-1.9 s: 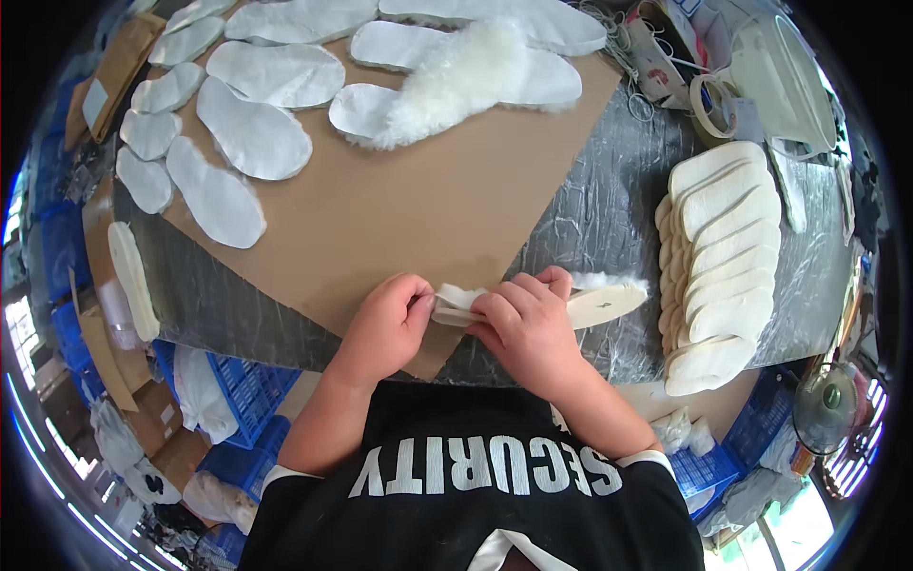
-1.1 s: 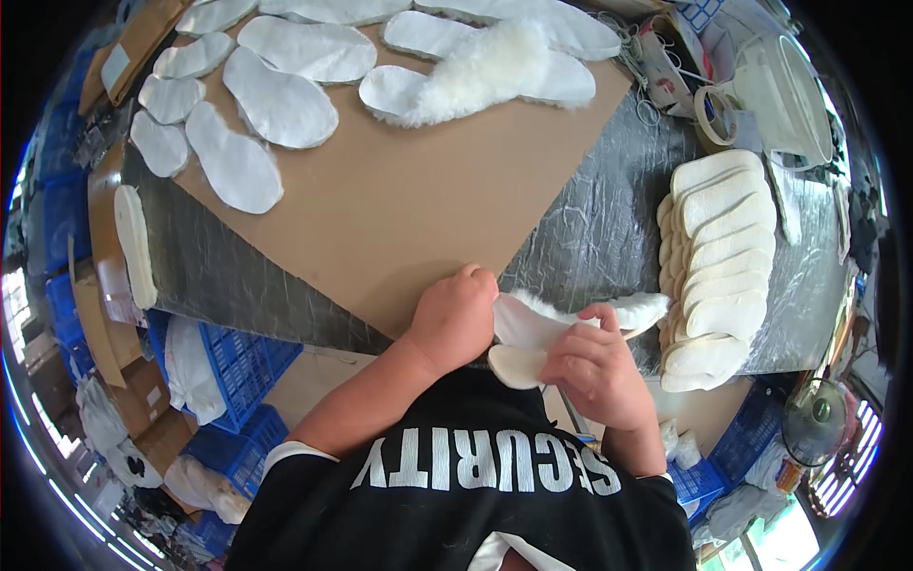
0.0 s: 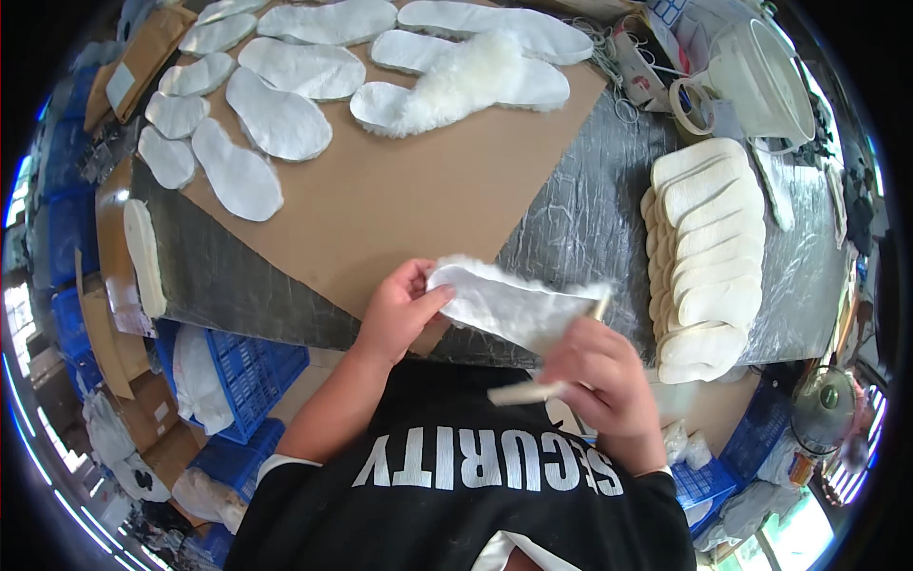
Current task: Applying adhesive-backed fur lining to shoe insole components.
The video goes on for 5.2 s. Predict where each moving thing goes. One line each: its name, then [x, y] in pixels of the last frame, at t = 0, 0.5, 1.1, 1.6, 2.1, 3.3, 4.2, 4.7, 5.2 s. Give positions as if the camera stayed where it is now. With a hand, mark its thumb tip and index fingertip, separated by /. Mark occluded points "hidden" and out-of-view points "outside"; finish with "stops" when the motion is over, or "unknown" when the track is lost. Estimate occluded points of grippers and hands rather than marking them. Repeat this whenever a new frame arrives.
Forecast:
cream insole with white fur lining: [531, 320] [474, 297] [460, 298] [482, 297] [481, 295] [483, 292] [480, 305] [466, 311] [459, 306]
left hand: [450, 288]/[447, 273] [390, 293]/[399, 284] [342, 296]/[360, 287] [398, 288]/[400, 289] [411, 303]/[416, 299] [413, 300]/[421, 304] [426, 329]/[422, 304] [398, 330]/[397, 318] [377, 315]/[366, 299]
right hand: [544, 391]/[543, 376] [471, 291]/[462, 285] [478, 288]/[473, 285] [451, 295]/[449, 280] [463, 279]/[465, 269] [469, 271]/[475, 260] [439, 318]/[450, 309] [449, 320]/[460, 278] [489, 302]/[503, 264]

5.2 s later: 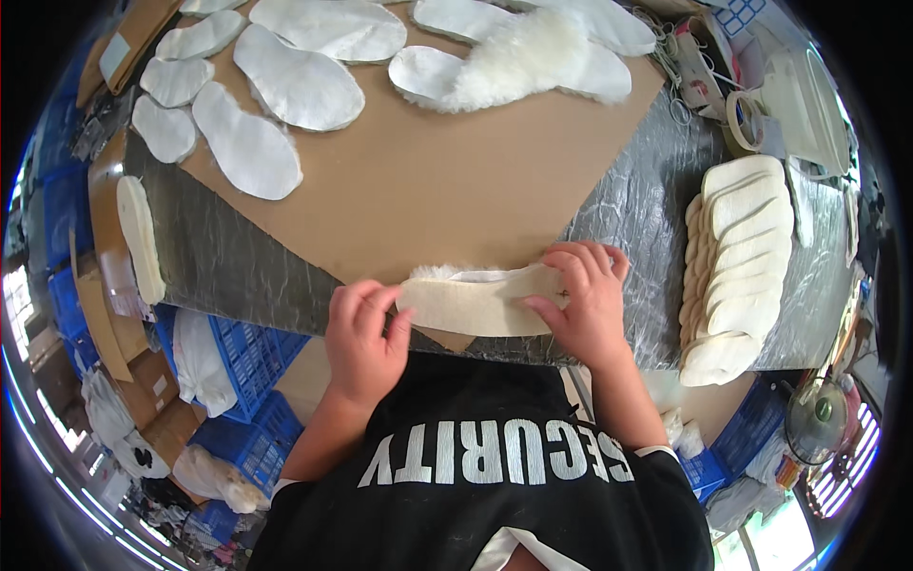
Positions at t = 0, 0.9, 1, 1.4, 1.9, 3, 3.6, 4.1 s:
cream insole with white fur lining: [499, 301] [472, 264] [478, 273] [532, 269] [539, 276] [514, 299] [458, 301] [484, 335]
left hand: [409, 307]/[397, 290] [431, 282]/[472, 297] [436, 284]/[480, 303] [436, 274]/[434, 272] [482, 317]/[486, 311] [465, 311]/[472, 311] [448, 337]/[466, 315] [438, 334]/[449, 304]
right hand: [529, 297]/[549, 260] [524, 298]/[495, 274] [522, 297]/[486, 269] [539, 297]/[537, 257] [527, 302]/[544, 265] [507, 353]/[509, 261] [502, 340]/[476, 325] [550, 316]/[527, 318]

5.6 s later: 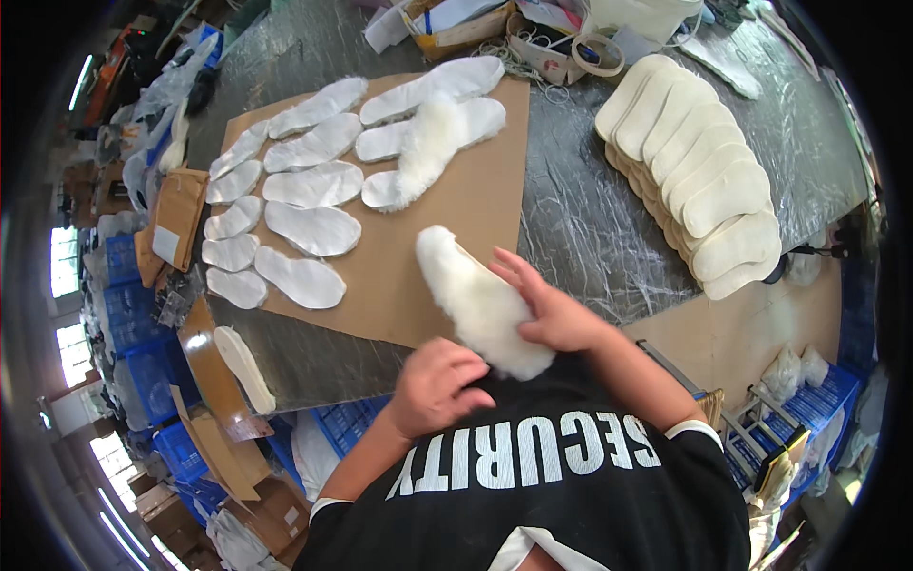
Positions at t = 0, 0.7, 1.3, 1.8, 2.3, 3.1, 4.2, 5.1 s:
cream insole with white fur lining: [479, 304] [534, 294] [529, 306] [521, 345] [502, 342] [536, 351] [517, 343] [513, 337]
left hand: [485, 386]/[478, 363] [491, 333]/[500, 321] [511, 344]/[514, 332] [502, 369]/[500, 353] [502, 388]/[503, 379] [533, 375]/[537, 358] [488, 365]/[481, 343] [508, 362]/[511, 354]
right hand: [528, 333]/[499, 251] [591, 312]/[574, 268] [542, 304]/[540, 300] [537, 340]/[525, 326] [521, 368]/[516, 363] [528, 337]/[516, 322] [556, 383]/[514, 327] [541, 386]/[511, 324]

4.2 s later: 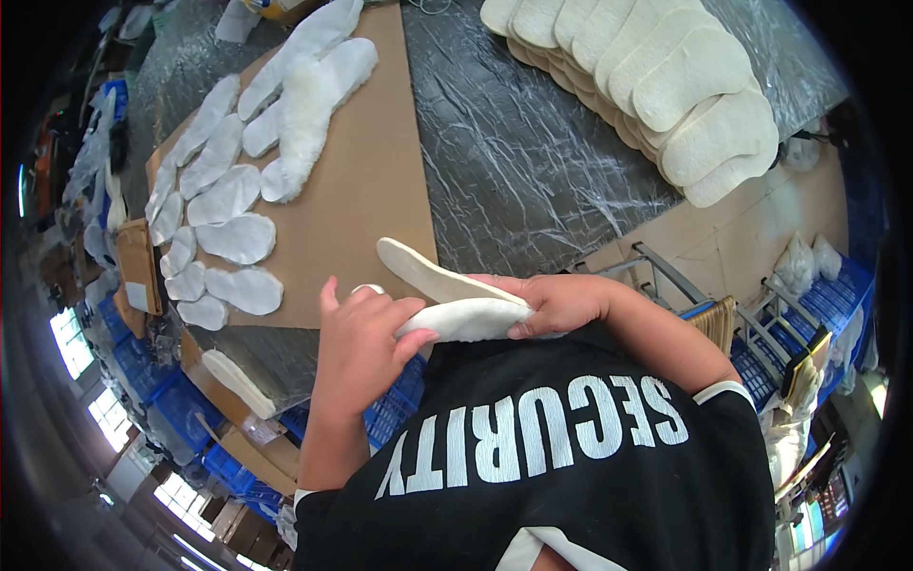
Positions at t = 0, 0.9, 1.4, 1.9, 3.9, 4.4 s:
cream insole with white fur lining: [459, 301] [453, 297] [454, 304] [465, 311] [474, 317] [487, 294]
left hand: [428, 336]/[416, 313] [448, 330]/[449, 321] [449, 317]/[450, 312] [469, 334]/[471, 322] [460, 361]/[455, 351] [486, 350]/[456, 297]
right hand: [517, 337]/[456, 281] [501, 343]/[452, 279] [510, 350]/[447, 293] [510, 366]/[468, 302] [515, 321]/[495, 300] [524, 314]/[497, 278]

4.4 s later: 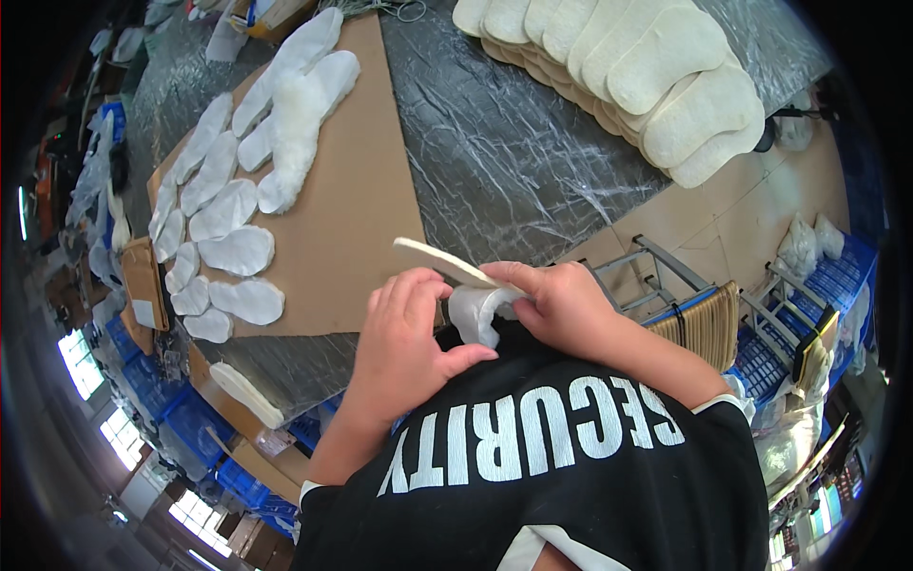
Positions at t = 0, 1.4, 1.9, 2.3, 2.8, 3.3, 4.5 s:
cream insole with white fur lining: [478, 290] [485, 309] [496, 318] [495, 316] [491, 319] [488, 328] [488, 329]
left hand: [480, 345]/[446, 294] [448, 310]/[441, 300] [447, 311]/[445, 302] [466, 326]/[461, 306] [451, 328]/[445, 319] [456, 328]/[448, 321] [464, 331]/[439, 313]
right hand: [516, 308]/[487, 273] [541, 321]/[491, 293] [548, 323]/[499, 303] [498, 322]/[490, 302] [499, 324]/[482, 303] [504, 333]/[487, 314] [505, 331]/[509, 316]

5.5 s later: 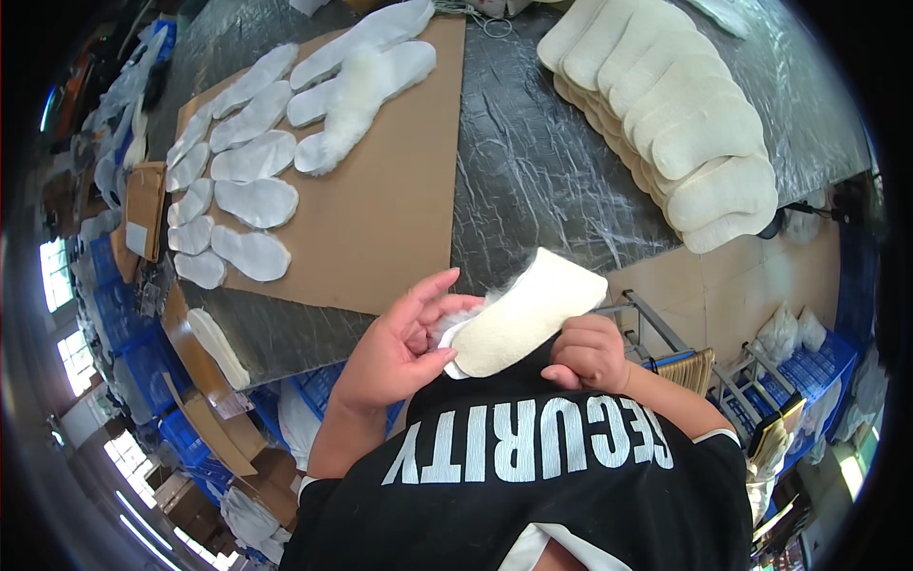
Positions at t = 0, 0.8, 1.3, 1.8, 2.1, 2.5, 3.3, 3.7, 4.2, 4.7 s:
cream insole with white fur lining: [521, 311] [586, 263] [549, 271] [557, 241] [555, 241] [522, 261] [503, 296] [496, 332] [493, 342] [492, 351]
left hand: [452, 354]/[453, 270] [575, 230]/[594, 201] [475, 311]/[461, 292] [509, 275]/[507, 269] [507, 269]/[502, 257] [503, 275]/[503, 270] [495, 298]/[506, 287] [489, 348]/[498, 347] [483, 336]/[481, 326] [460, 337]/[457, 326]
right hand: [532, 383]/[551, 367] [516, 290]/[504, 297] [559, 289]/[533, 265] [548, 272]/[536, 239] [538, 270]/[533, 235] [535, 268]/[518, 245] [522, 282]/[507, 281] [515, 321]/[520, 323] [498, 346]/[513, 338] [504, 361]/[513, 347]

